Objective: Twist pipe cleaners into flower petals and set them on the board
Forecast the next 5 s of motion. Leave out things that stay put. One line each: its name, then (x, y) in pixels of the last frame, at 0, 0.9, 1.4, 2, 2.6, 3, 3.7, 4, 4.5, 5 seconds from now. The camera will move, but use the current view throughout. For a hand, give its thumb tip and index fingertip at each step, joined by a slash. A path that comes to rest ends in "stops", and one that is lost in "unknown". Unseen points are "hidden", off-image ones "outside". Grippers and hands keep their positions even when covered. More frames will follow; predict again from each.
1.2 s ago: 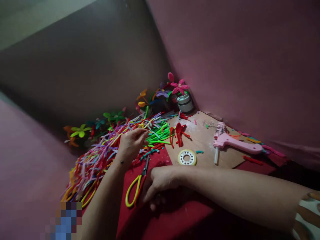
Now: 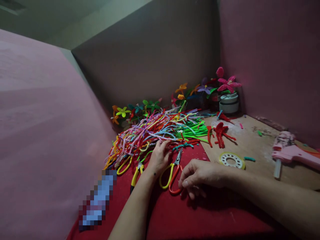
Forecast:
light pink pipe cleaner: hidden (135, 128) (131, 129) (120, 112) (185, 152) (189, 157) (191, 154) (193, 157) (191, 166) (187, 165)
left hand: (171, 152)/(173, 141) (132, 136)/(132, 132) (123, 134)/(123, 138) (120, 123)/(121, 124) (177, 162)/(181, 163) (169, 173)/(172, 173) (169, 172)/(172, 171) (165, 173)/(167, 174) (173, 144)/(176, 144) (172, 137)/(172, 138)
right hand: (183, 187)/(179, 191) (174, 167)/(171, 172) (178, 169)/(173, 172) (175, 165)/(173, 169) (185, 141)/(185, 144) (191, 132)/(187, 133) (190, 136)/(190, 137) (193, 136)/(194, 136) (191, 143)/(193, 144) (188, 140)/(184, 139)

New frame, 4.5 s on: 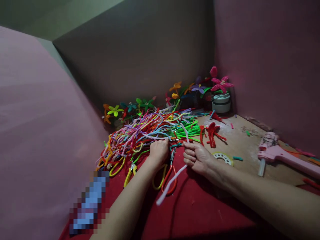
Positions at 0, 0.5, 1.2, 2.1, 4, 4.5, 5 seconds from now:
light pink pipe cleaner: (183, 167) (177, 168) (175, 164) (187, 139) (187, 162) (196, 159) (191, 156)
left hand: (167, 144)/(169, 144) (165, 137)/(166, 138) (172, 137)/(173, 140) (167, 146)/(170, 144) (160, 151)/(162, 149) (189, 158)/(193, 163) (195, 166)/(196, 170)
right hand: (184, 144)/(186, 145) (181, 142)/(177, 140) (177, 145)/(174, 139) (193, 123)/(187, 123) (188, 135)/(180, 138) (191, 132)/(183, 133) (192, 131)/(185, 134)

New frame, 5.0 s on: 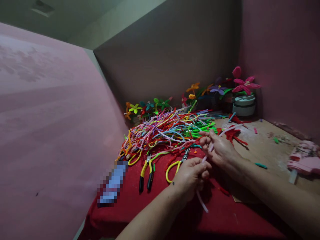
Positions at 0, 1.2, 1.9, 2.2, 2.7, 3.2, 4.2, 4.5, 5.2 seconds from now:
light pink pipe cleaner: (206, 157) (183, 147) stops
pale yellow pipe cleaner: hidden hidden (173, 114) (175, 120) (177, 126) (189, 137) (192, 139) (198, 147) (196, 144)
right hand: (209, 131)/(201, 133) (194, 142)/(190, 146) (184, 158)/(186, 161) (185, 160)/(185, 162) (186, 156)/(187, 159) (196, 137)/(189, 139) (217, 121)/(213, 120) (223, 118)/(218, 116) (222, 118)/(216, 117)

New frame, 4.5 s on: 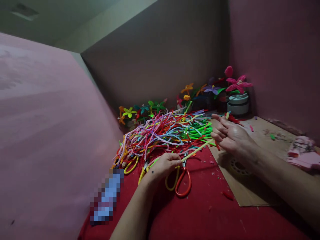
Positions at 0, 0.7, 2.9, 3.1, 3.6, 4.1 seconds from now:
pair of hot pink pipe cleaners: hidden hidden hidden (149, 103) (118, 88) (83, 83)
left hand: (184, 163)/(183, 168) (176, 160)/(174, 166) unknown
right hand: (220, 117)/(215, 116) (219, 118)/(213, 117) (189, 173)/(184, 177) stops

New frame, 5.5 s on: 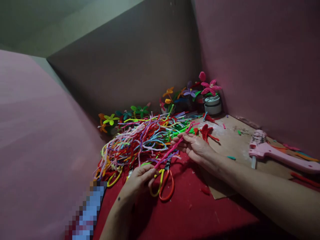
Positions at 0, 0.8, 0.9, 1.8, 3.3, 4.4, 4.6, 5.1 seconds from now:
pair of hot pink pipe cleaners: (173, 149) (171, 163) (169, 161) (165, 163) (180, 181) (178, 171) (176, 170) (179, 163)
single hot pink pipe cleaner: hidden hidden hidden hidden (105, 92) (166, 132) (168, 138) (172, 100)
left hand: (157, 169)/(157, 176) (157, 177)/(155, 187) (155, 174)/(154, 183) (147, 175)/(145, 183) (93, 89)/(102, 91) (169, 146)/(165, 135) (165, 136)/(167, 130) (161, 133)/(161, 118)
right hand: (183, 133)/(182, 136) (182, 135)/(183, 135) (182, 134)/(183, 134) (181, 136)/(183, 136) (179, 141)/(178, 142) (172, 134)/(171, 135) (174, 133)/(172, 133) (187, 118)/(190, 121)

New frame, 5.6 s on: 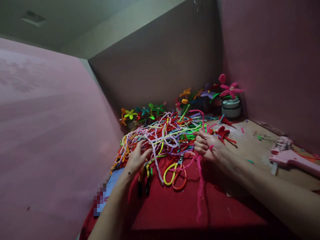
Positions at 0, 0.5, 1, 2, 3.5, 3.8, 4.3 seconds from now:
pair of hot pink pipe cleaners: (200, 170) (199, 163) (198, 164) (189, 168) (170, 153) stops
single hot pink pipe cleaner: (202, 116) (201, 120) (200, 122) (202, 122) (182, 150) (176, 150) (176, 150)
pale lilac pipe cleaner: (156, 160) (156, 160) (156, 160) (156, 160) (150, 129) (145, 123) (128, 118)
left hand: (151, 150)/(148, 142) (159, 134)/(160, 132) (163, 146)/(164, 138) (198, 154)/(201, 157) (161, 143)/(162, 145) (148, 137)/(151, 129) (120, 132)/(120, 130)
right hand: (198, 129)/(202, 136) (198, 135)/(195, 138) (196, 137)/(192, 139) (197, 134)/(191, 134) (189, 149)/(186, 151) (188, 156)/(182, 157) (189, 152)/(186, 155)

